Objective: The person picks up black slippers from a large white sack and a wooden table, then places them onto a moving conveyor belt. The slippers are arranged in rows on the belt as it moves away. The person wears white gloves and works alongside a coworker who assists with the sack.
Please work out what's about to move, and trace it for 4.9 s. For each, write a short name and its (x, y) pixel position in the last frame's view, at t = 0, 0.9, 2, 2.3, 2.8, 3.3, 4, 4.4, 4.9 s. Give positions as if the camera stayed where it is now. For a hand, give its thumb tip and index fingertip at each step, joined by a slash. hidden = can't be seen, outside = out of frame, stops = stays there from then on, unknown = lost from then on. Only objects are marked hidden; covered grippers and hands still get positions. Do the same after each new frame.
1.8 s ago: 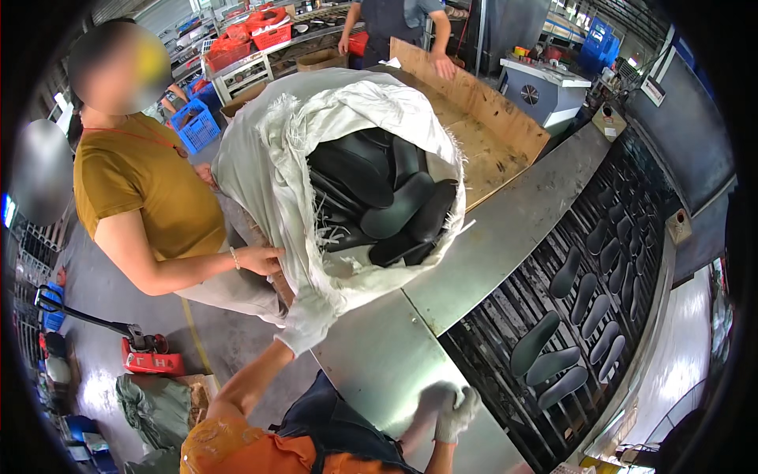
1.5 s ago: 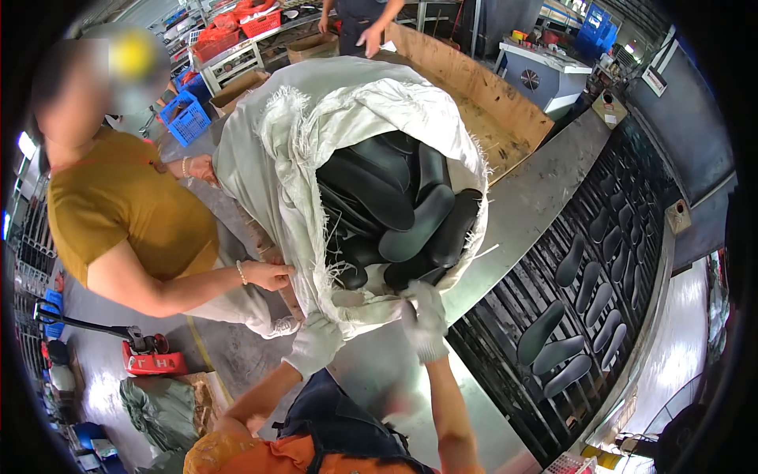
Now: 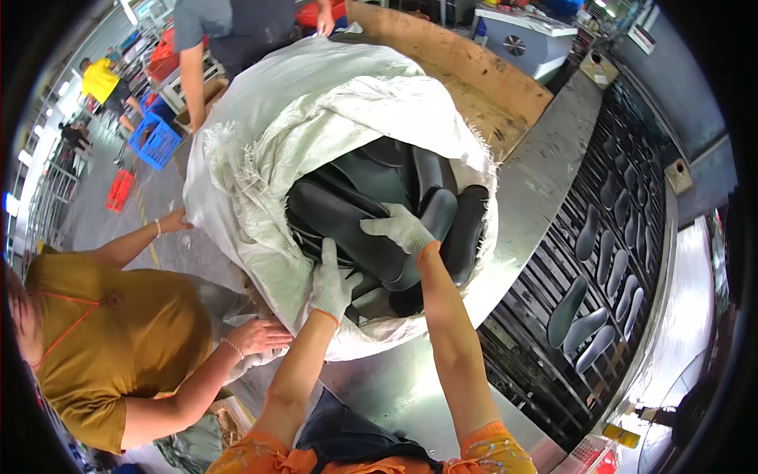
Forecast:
bunch of black slipper soles: (355, 237) (424, 337) (468, 400) (475, 402) (473, 412) (480, 420) (529, 425) (562, 409) (560, 399)
left hand: (329, 241)/(337, 249) (334, 310)/(337, 297) (393, 393)/(384, 380) (400, 399)/(393, 383) (401, 395)/(378, 369) (416, 402)/(407, 383) (463, 403)/(455, 388) (507, 378)/(499, 371) (497, 366)/(492, 358)
right hand: (363, 225)/(364, 213) (389, 338)/(396, 304) (548, 319)/(551, 319) (531, 347)/(537, 341) (445, 413)/(456, 407) (444, 408)/(458, 387) (489, 417)/(495, 401) (537, 404)/(541, 395) (542, 404)/(544, 401)

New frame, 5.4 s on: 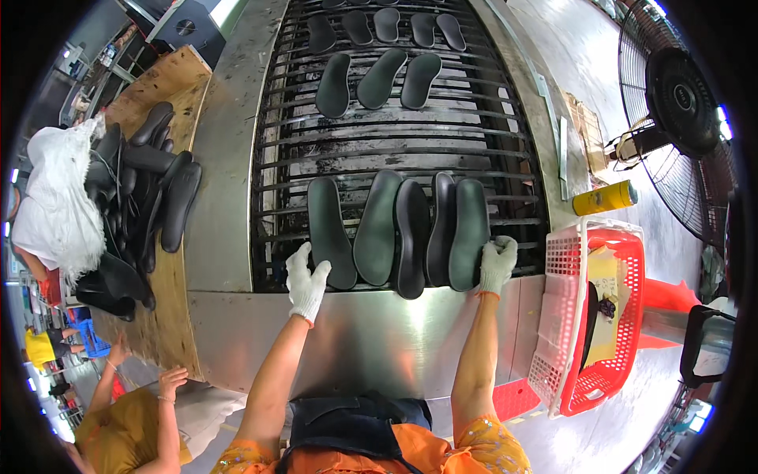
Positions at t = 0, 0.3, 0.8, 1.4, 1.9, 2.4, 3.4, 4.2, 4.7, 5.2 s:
bunch of black slipper soles: (405, 233) (411, 224) (406, 209) (401, 183) (410, 181) (409, 179) (209, 190) stops
black slipper sole: hidden hidden (150, 283) (150, 283) (150, 283) (150, 283) (161, 275) (191, 299) (202, 309) (209, 309)
small stack of black slipper soles: hidden hidden hidden hidden (182, 199) (182, 199) (182, 199) (201, 246) (217, 294) (224, 299)
left hand: (326, 265)/(310, 246) (339, 256)/(331, 239) (357, 234)/(351, 221) (358, 231)/(352, 233) (354, 237)/(350, 226) (341, 256)/(338, 247) (190, 297)/(168, 291) (216, 315)/(212, 315) (235, 323)/(231, 315) (235, 320)/(228, 307)
right hand: (490, 244)/(497, 240) (460, 231)/(473, 219) (434, 217)/(444, 196) (399, 225)/(415, 202) (457, 215)/(473, 199) (472, 198)/(488, 181) (222, 215)/(206, 183) (220, 252)/(225, 223) (237, 336)/(234, 286) (264, 333)/(242, 286)

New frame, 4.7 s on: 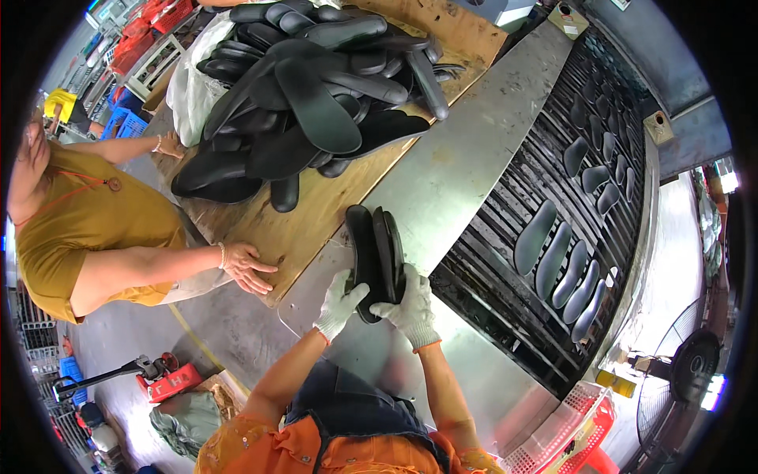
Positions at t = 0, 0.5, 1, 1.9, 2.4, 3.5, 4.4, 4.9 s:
black slipper sole: (365, 261) (364, 264) (363, 270) (368, 266) (387, 263) (534, 295) (541, 269) (541, 269)
small stack of black slipper soles: (386, 258) (388, 269) (392, 275) (399, 272) (416, 278) (565, 327) (576, 317) (566, 319)
black slipper sole: (317, 107) (317, 107) (317, 107) (317, 112) (313, 159) (519, 286) (512, 264) (521, 241)
left hand: (365, 288)/(354, 273) (371, 288)/(359, 265) (364, 298)/(360, 274) (308, 134)/(303, 137) (291, 175)/(290, 171) (489, 282)/(487, 275) (477, 259)/(474, 254) (462, 269)/(461, 255)
right hand: (375, 308)/(409, 267) (397, 321)/(415, 272) (382, 303)/(390, 276) (389, 305)/(395, 280) (401, 306)/(405, 284) (537, 339)/(541, 331) (547, 335)/(570, 332) (558, 343)/(573, 340)

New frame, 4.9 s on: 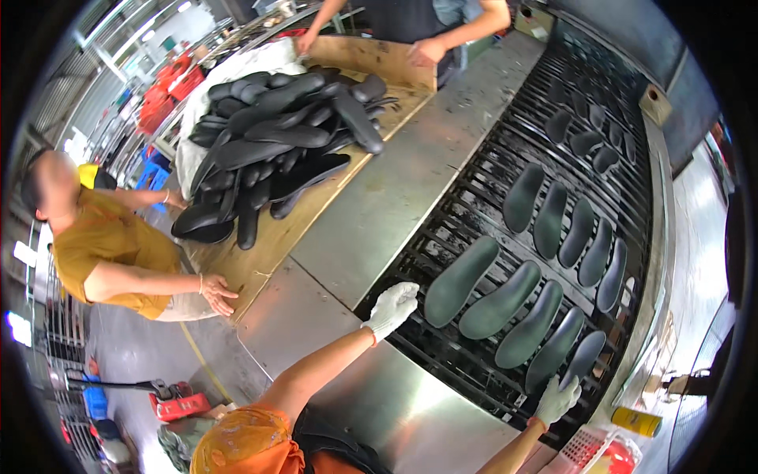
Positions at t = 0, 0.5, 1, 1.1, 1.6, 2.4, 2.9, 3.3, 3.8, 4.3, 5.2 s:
small stack of black slipper soles: (554, 350) (544, 319) stops
bunch of black slipper soles: hidden (256, 159) (256, 159) (256, 159) (252, 171) (281, 271) (320, 304) (324, 312) (323, 300) (346, 330) (479, 325)
pair of black slipper soles: (310, 175) (310, 175) (310, 175) (315, 173) (317, 192) (336, 330) (347, 347) (380, 359) (371, 325) (393, 352) (532, 368)
left hand: (413, 300)/(414, 286) (311, 250)/(309, 241) (256, 186)/(262, 188) (259, 184)/(266, 186) (256, 187)/(266, 185) (286, 325)/(271, 290) (304, 333)/(293, 304) (299, 325)/(298, 304) (315, 309)/(317, 295) (340, 337)/(343, 316) (438, 307)/(440, 301)
right hand: (554, 380)/(575, 375) (397, 325)/(417, 308) (301, 196)/(334, 180) (300, 185)/(337, 172) (316, 198)/(335, 177) (352, 341)/(371, 296) (364, 352)/(400, 309) (393, 370)/(427, 343) (379, 336)/(400, 319) (394, 357)/(409, 343) (534, 380)/(538, 373)

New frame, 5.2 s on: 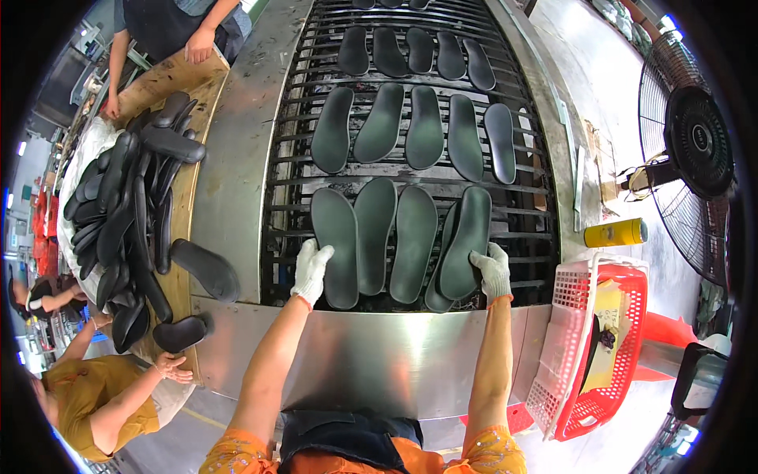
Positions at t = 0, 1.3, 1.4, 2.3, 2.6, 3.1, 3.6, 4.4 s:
bunch of black slipper soles: (373, 241) (351, 196) stops
pair of black slipper soles: (459, 246) (438, 222) stops
black slipper sole: (180, 333) (183, 332) (185, 330) (213, 297) (222, 283) (211, 272) (236, 279) (224, 262)
black slipper sole: (205, 269) (205, 269) (205, 264) (229, 296) (232, 288) (215, 277) (236, 286) (216, 279)
black slipper sole: hidden (140, 226) (140, 226) (140, 226) (141, 220) (182, 270) (200, 278) (180, 263)
black slipper sole: (115, 231) (115, 231) (115, 231) (115, 231) (115, 231) (115, 231) (117, 232) (187, 278)
left hand: (330, 248)/(331, 242) (215, 329)/(193, 310) (214, 332)/(192, 309) (193, 279)/(196, 277) (167, 249)/(147, 240) (215, 309)/(220, 297) (125, 241)/(106, 231) (195, 299)/(194, 301)
right hand: (473, 254)/(474, 245) (254, 306)/(242, 277) (236, 297)/(223, 267) (237, 319)/(236, 300) (240, 313)/(241, 293) (222, 299)/(225, 278) (245, 309)/(250, 290) (227, 305)/(227, 286)

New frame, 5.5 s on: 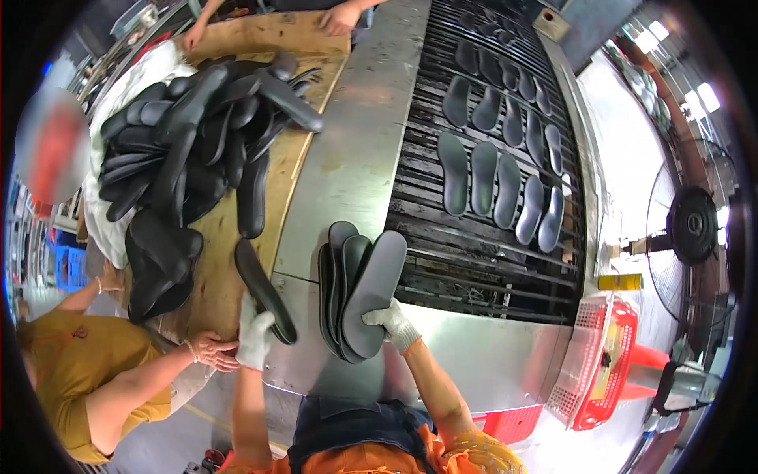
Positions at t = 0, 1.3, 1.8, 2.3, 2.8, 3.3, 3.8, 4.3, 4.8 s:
black slipper sole: (353, 278) (493, 271) (508, 273) (526, 271) (534, 254) (530, 245) stops
black slipper sole: (373, 294) (525, 280) (538, 272) (555, 277) (557, 261) stops
black slipper sole: (339, 263) (508, 260) (512, 245) stops
black slipper sole: (328, 296) (484, 251) stops
black slipper sole: (265, 290) (451, 256) (450, 248) (453, 224) stops
bunch of black slipper soles: hidden hidden hidden hidden (156, 249) (156, 249) (157, 243) (165, 237) (242, 285)
black slipper sole: hidden hidden hidden hidden hidden (204, 182) (201, 180) (206, 207) (287, 257)
left hand: (271, 316)/(261, 282) (427, 275)/(429, 252) (423, 270)/(421, 248) (410, 278)/(404, 263) (357, 279)/(353, 270) (212, 275)/(194, 278) (175, 257)/(157, 265) (188, 248)/(177, 246) (263, 307)/(259, 283)
right hand: (364, 317)/(362, 296) (510, 298)/(513, 288) (535, 288)/(537, 283) (553, 291)/(556, 286) (517, 263)/(525, 253) (325, 260)/(327, 237) (215, 198)/(214, 165) (214, 233)/(226, 196) (296, 304)/(313, 259)

